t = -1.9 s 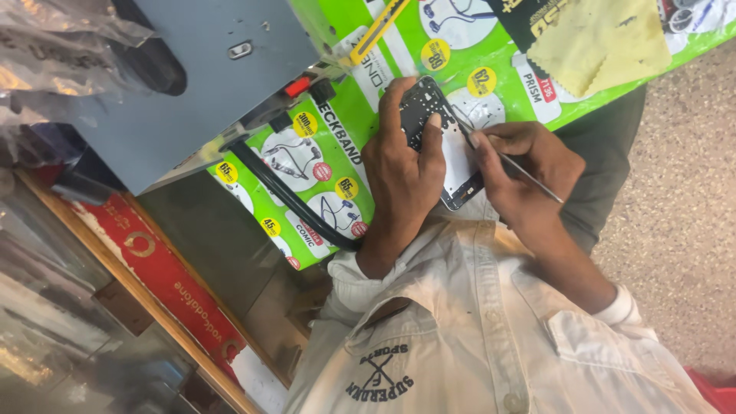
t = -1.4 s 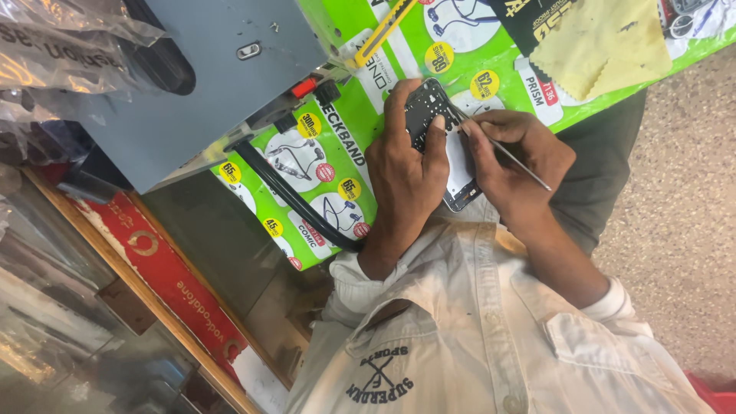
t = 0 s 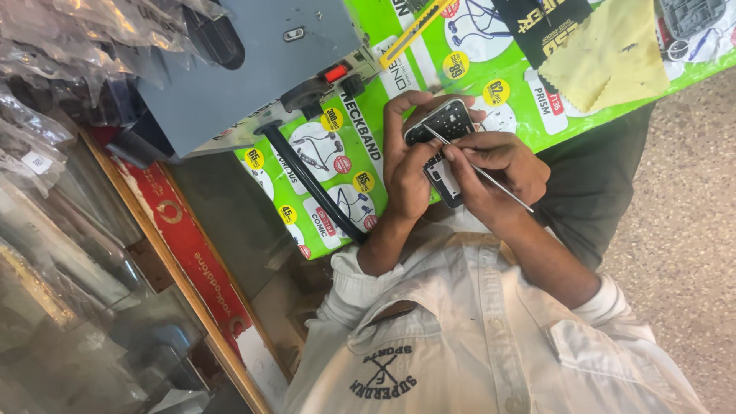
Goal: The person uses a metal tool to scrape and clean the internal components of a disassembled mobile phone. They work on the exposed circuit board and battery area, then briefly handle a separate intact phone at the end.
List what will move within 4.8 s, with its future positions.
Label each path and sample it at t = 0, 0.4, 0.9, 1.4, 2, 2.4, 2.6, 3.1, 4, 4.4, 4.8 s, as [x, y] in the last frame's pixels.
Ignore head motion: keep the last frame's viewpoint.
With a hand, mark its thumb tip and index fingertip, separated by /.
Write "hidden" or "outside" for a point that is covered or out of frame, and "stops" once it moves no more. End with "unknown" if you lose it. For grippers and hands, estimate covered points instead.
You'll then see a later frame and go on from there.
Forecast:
disassembled black phone frame: [444, 152] [434, 148] [435, 146] [450, 156] [495, 170] [505, 157] [501, 150] [485, 124] [462, 118] [451, 121] [455, 120]
thin metal scraping tool: [478, 169] [467, 162] [476, 168] [487, 167] [590, 175] [587, 158] [574, 151] [543, 119] [505, 121] [493, 130] [504, 126]
left hand: [436, 141]/[428, 95] [430, 129]/[446, 85] [452, 126]/[455, 100] [444, 143]/[455, 100] [518, 150]/[486, 106] [529, 186]/[516, 130] [522, 181]/[512, 127] [501, 162]/[495, 104] [472, 157]/[469, 100] [464, 159]/[459, 99] [466, 159]/[462, 109]
right hand: [452, 147]/[471, 156] [438, 142]/[461, 150] [451, 139]/[477, 155] [458, 148]/[481, 157] [561, 155]/[587, 158] [561, 143]/[578, 140] [549, 137]/[561, 134] [516, 96]/[529, 102] [475, 90]/[495, 101] [471, 89]/[489, 114] [467, 100]/[484, 106]

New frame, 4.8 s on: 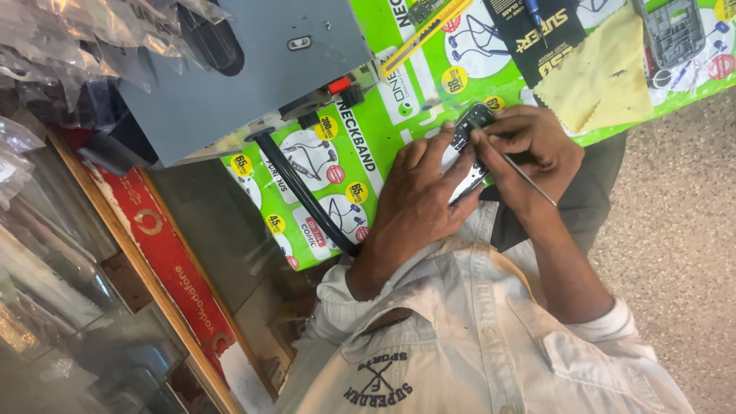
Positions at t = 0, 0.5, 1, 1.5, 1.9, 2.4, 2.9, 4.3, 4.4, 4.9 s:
disassembled black phone frame: [465, 155] [469, 155] [464, 152] [458, 148] [457, 144] [461, 135] stops
thin metal scraping tool: [514, 164] [511, 160] [512, 154] [503, 152] [506, 149] [508, 143] [507, 140] [508, 132] [514, 134] [511, 144]
left hand: [474, 194]/[473, 145] [480, 190]/[476, 138] [476, 188]/[476, 141] [473, 186]/[466, 140] [474, 184]/[467, 138] [474, 179]/[472, 130] [479, 173]/[468, 122] stops
right hand: [478, 136]/[495, 144] [484, 132]/[499, 139] [478, 122]/[496, 131] [473, 114]/[490, 128] [475, 112]/[489, 121] [470, 123]/[481, 118] [478, 97]/[491, 114] [467, 101]/[484, 108] [466, 103]/[486, 112] [484, 94]/[496, 112]

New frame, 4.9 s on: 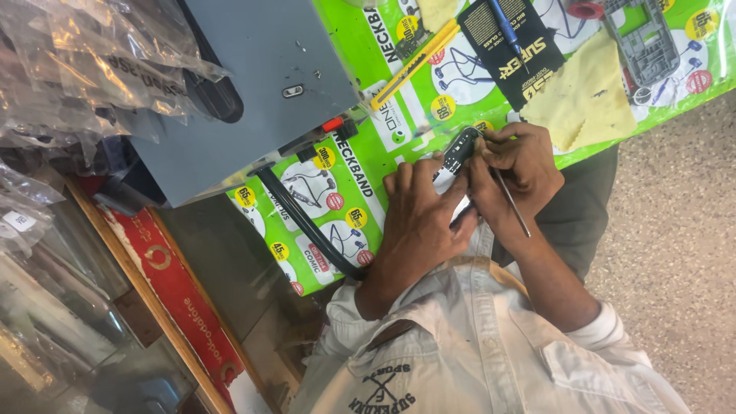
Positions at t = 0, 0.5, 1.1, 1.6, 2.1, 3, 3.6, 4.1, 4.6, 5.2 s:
disassembled black phone frame: [455, 176] [458, 176] [462, 179] [465, 181] [462, 187] [432, 201] [429, 198] [423, 200] [413, 197] [406, 197]
thin metal scraping tool: [504, 187] [507, 177] [511, 178] [518, 176] [515, 173] [564, 207] [539, 225] [508, 194] [490, 194] [472, 190]
left hand: [472, 214]/[469, 169] [472, 214]/[471, 170] [477, 214]/[474, 171] [478, 215]/[475, 180] [473, 218]/[473, 179] [430, 210]/[445, 196] [429, 209]/[443, 194] [421, 213]/[435, 198] [411, 209]/[425, 196] [407, 207]/[418, 199]
right hand: [477, 143]/[488, 160] [473, 143]/[484, 156] [477, 145]/[487, 154] [466, 158]/[483, 165] [459, 165]/[476, 170] [519, 192]/[532, 182] [498, 211]/[509, 204] [470, 199]/[472, 187] [451, 194]/[455, 184] [438, 193]/[442, 180]

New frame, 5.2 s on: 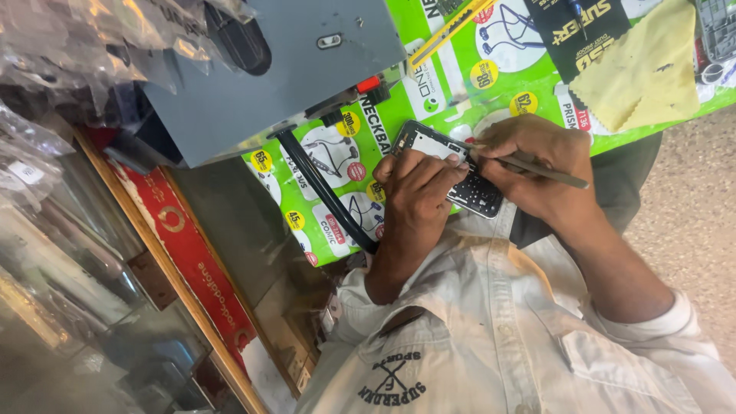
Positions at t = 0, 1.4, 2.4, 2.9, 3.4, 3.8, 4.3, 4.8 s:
disassembled black phone frame: [449, 168] [445, 186] [490, 195] [485, 191] [482, 195] [484, 197] [481, 194] [484, 201]
thin metal scraping tool: [524, 164] [515, 142] [548, 226] [542, 206] [527, 183] [547, 200] [546, 178] [540, 175]
left hand: [448, 179]/[463, 171] [454, 188]/[460, 187] [491, 212]/[498, 204] [488, 209]/[495, 202] [484, 211]/[491, 204] [487, 210]/[494, 205] [483, 210]/[492, 204] [487, 215]/[492, 211]
right hand: [484, 165]/[492, 151] [459, 141]/[472, 134] [518, 200]/[529, 201] [506, 181]/[518, 181] [491, 163]/[500, 161] [507, 178]/[520, 177] [498, 156]/[510, 156] [495, 153]/[507, 157]

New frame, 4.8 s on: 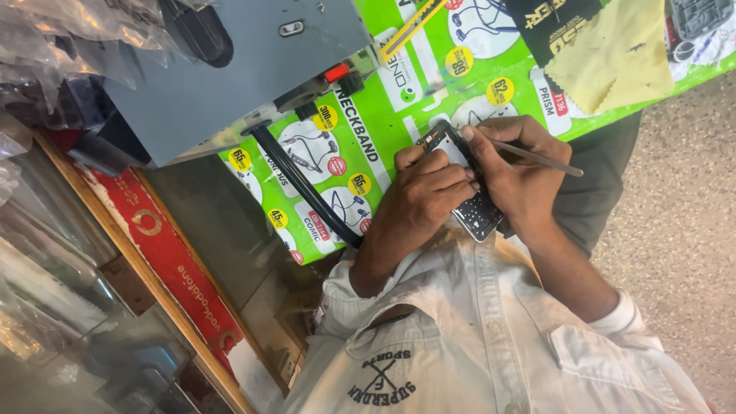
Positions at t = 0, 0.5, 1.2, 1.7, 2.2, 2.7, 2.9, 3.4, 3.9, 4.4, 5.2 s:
disassembled black phone frame: [462, 181] [460, 177] [461, 176] [461, 177] [460, 176] [464, 183] [464, 182] [459, 181] [461, 193] [458, 190] [467, 199]
thin metal scraping tool: [519, 151] [528, 167] [503, 171] [517, 175] [511, 166] [521, 171] [516, 172] [504, 165] [520, 173] [498, 179] [526, 181]
left hand: [466, 195]/[471, 190] [466, 190]/[473, 185] [463, 192]/[470, 185] [463, 193]/[473, 184] [463, 191]/[471, 184] [466, 197]/[474, 190] [466, 197]/[474, 189] [461, 196]/[463, 195] [466, 206]/[473, 200] [458, 205]/[457, 210] [471, 214]/[477, 208]
right hand: [472, 130]/[485, 134] [482, 142]/[493, 144] [465, 150]/[478, 150] [472, 148]/[486, 148] [464, 143]/[486, 148] [477, 151]/[497, 153] [472, 153]/[492, 155] [460, 144]/[481, 150] [476, 159]/[487, 155] [456, 158]/[472, 160] [487, 164]/[496, 159]

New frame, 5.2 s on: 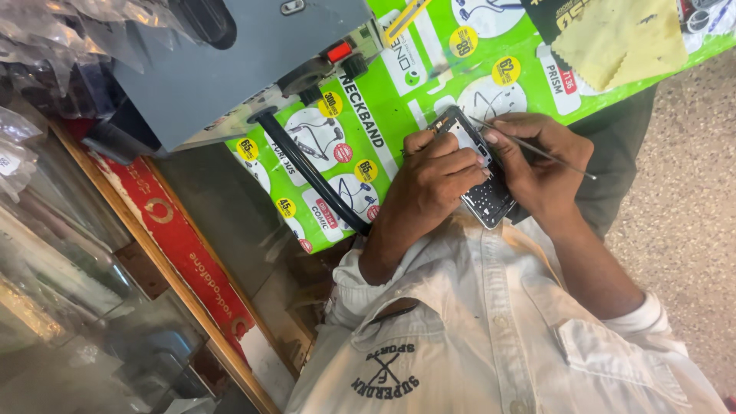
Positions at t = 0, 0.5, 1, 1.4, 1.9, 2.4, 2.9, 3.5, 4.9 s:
disassembled black phone frame: [473, 167] [469, 161] [468, 156] [469, 153] [471, 148] [470, 144] [464, 141] [467, 137] [480, 158]
thin metal scraping tool: [532, 147] [527, 147] [528, 135] [532, 120] [538, 130] [522, 133] [526, 123] [516, 120] [507, 103]
left hand: [476, 181]/[483, 176] [474, 176]/[480, 168] [469, 173]/[477, 167] [470, 169]/[478, 162] [475, 165]/[482, 155] [471, 161]/[478, 153] [467, 160]/[475, 148] [469, 156]/[473, 149] [480, 176]/[491, 166]
right hand: [493, 133]/[501, 126] [485, 130]/[492, 126] [480, 116]/[490, 113] [479, 104]/[491, 103] [491, 115]/[502, 114] [475, 106]/[499, 113] [480, 102]/[500, 108] [471, 100]/[494, 101] [478, 108]/[479, 85]

